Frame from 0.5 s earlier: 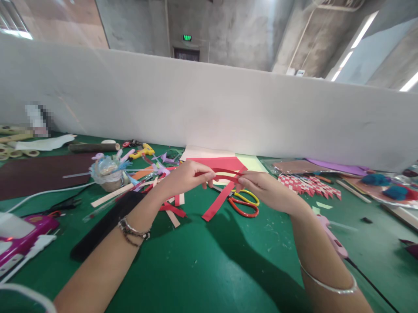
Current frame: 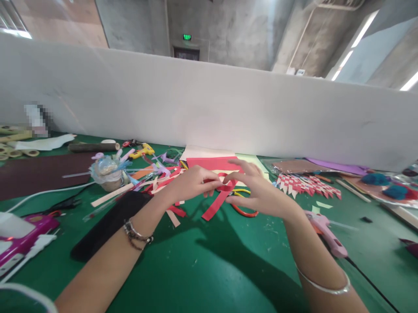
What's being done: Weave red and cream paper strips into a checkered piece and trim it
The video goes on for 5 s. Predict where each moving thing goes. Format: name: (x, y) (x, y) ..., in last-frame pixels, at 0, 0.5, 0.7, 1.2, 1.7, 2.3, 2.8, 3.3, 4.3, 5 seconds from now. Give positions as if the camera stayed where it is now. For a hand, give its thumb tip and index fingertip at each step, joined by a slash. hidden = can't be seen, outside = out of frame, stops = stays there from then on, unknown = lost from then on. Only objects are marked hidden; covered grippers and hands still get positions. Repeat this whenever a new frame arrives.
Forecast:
narrow folded red paper strip: (225, 183) (223, 181) (224, 180) (224, 180) (225, 177) (226, 178) (225, 179) (226, 174) (229, 170) (230, 168)
left hand: (224, 183)/(215, 196) (224, 184)/(225, 176) (223, 184)/(226, 174) (225, 185)/(229, 179) (227, 182)/(220, 187) (224, 180)/(224, 189) (223, 180)/(221, 191) (213, 171)/(210, 184) (206, 167)/(206, 179) (205, 166)/(205, 179)
right hand: (227, 198)/(224, 185) (229, 185)/(237, 194) (230, 183)/(235, 193) (229, 184)/(236, 186) (231, 180)/(234, 189) (230, 180)/(233, 189) (230, 182)/(232, 189) (243, 178)/(243, 183) (256, 173)/(255, 181) (258, 168)/(269, 183)

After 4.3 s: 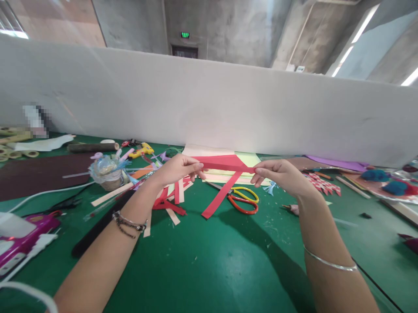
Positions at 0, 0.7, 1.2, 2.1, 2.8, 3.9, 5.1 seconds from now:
narrow folded red paper strip: (227, 168) (229, 166) (227, 170) (221, 180) (226, 169) (225, 170) (221, 200)
left hand: (204, 165)/(205, 178) (204, 164)/(204, 177) (206, 166)/(205, 179) (219, 178)/(216, 190) (204, 167)/(203, 176) (203, 169)/(202, 170) (219, 216)/(217, 229)
right hand: (255, 170)/(253, 178) (257, 165)/(268, 181) (252, 171)/(254, 180) (227, 183)/(231, 192) (250, 170)/(256, 181) (251, 170)/(263, 183) (232, 185)/(237, 194)

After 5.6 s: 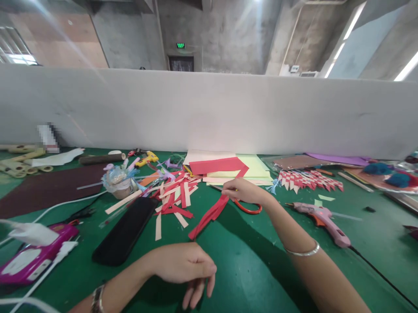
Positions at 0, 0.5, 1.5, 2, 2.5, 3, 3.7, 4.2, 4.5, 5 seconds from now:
narrow folded red paper strip: (208, 217) (202, 204) (206, 215) (209, 211) (210, 212) (214, 207) (201, 209) (198, 205) stops
long red paper strip: (227, 197) (227, 197) (227, 197) (227, 197) (227, 197) (227, 197) (227, 197) (227, 192) (228, 189) (227, 187)
left hand: (226, 274)/(202, 299) (208, 207)/(208, 198) (220, 226)/(207, 229) (212, 215)/(204, 226) (216, 221)/(212, 236) (214, 217)/(211, 233) (220, 249)/(216, 259) (206, 228)/(208, 218) (203, 220)/(205, 211) (204, 221)/(208, 209)
right hand: (223, 192)/(231, 199) (212, 194)/(214, 202) (220, 191)/(224, 198) (222, 190)/(224, 196) (220, 190)/(225, 197) (220, 189)/(228, 195) (209, 187)/(205, 187) (235, 184)/(228, 183) (229, 188)/(227, 182) (229, 189)/(228, 184)

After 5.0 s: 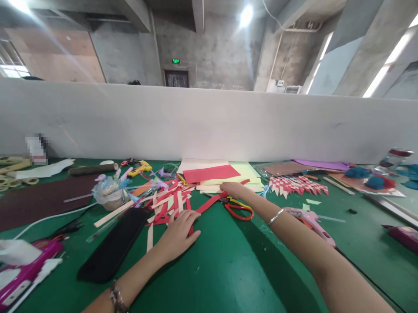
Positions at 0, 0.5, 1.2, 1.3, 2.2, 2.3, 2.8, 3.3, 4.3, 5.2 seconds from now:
long red paper strip: (221, 195) (226, 199) (253, 258) (255, 261) (250, 260) (250, 260) (248, 259) (246, 258) (243, 258) (247, 256)
left hand: (198, 230)/(202, 218) (207, 231)/(212, 213) (221, 260)/(220, 263) (221, 260)/(220, 263) (216, 259)/(210, 272) (218, 256)/(209, 270) (218, 254)/(207, 265) (210, 259)/(203, 264) (206, 259)/(198, 264) (206, 272)/(220, 266)
right hand: (223, 197)/(222, 192) (244, 197)/(243, 202) (240, 260)/(239, 260) (236, 263)/(234, 265) (235, 263)/(232, 266) (236, 260)/(234, 264) (228, 260)/(231, 268) (227, 256)/(233, 264) stops

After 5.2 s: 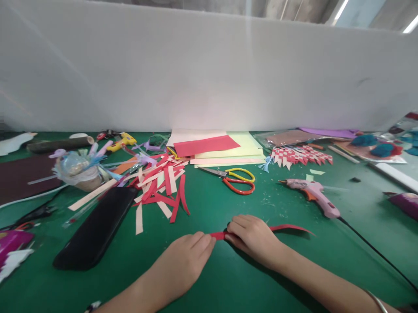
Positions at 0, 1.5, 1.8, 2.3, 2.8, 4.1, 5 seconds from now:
left hand: (201, 252)/(216, 243) (235, 289)/(228, 239) (239, 281)/(232, 241) (247, 280)/(241, 236) (247, 279)/(243, 236) (258, 278)/(245, 231) (258, 280)/(247, 234)
right hand: (227, 234)/(233, 238) (249, 230)/(258, 235) (248, 230)/(257, 234) (245, 229)/(250, 233) (260, 227)/(260, 231) (272, 223)/(277, 229) (275, 220)/(281, 227)

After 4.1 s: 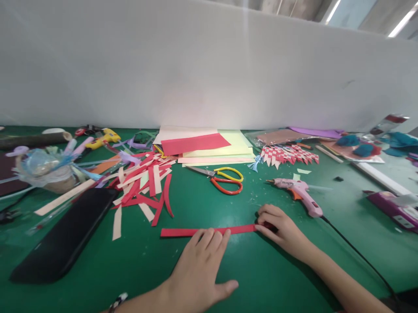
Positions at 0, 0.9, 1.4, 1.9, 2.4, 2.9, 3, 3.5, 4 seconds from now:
long red paper strip: (225, 231) (223, 231) (224, 231) (211, 228) (210, 232) stops
left hand: (239, 283)/(229, 234) (239, 286)/(232, 236) (237, 280)/(232, 235) (236, 241)/(232, 232) (232, 232)/(226, 234) (231, 232)/(226, 233) (231, 232)/(225, 233) (231, 230)/(226, 234) (225, 231)/(220, 235)
right hand: (256, 224)/(261, 230) (260, 221)/(266, 229) (266, 222)/(269, 228) (251, 232)/(252, 237) (257, 229)/(263, 237) (256, 227)/(262, 235) (256, 227)/(263, 236) (264, 226)/(268, 234) (263, 230)/(258, 219)

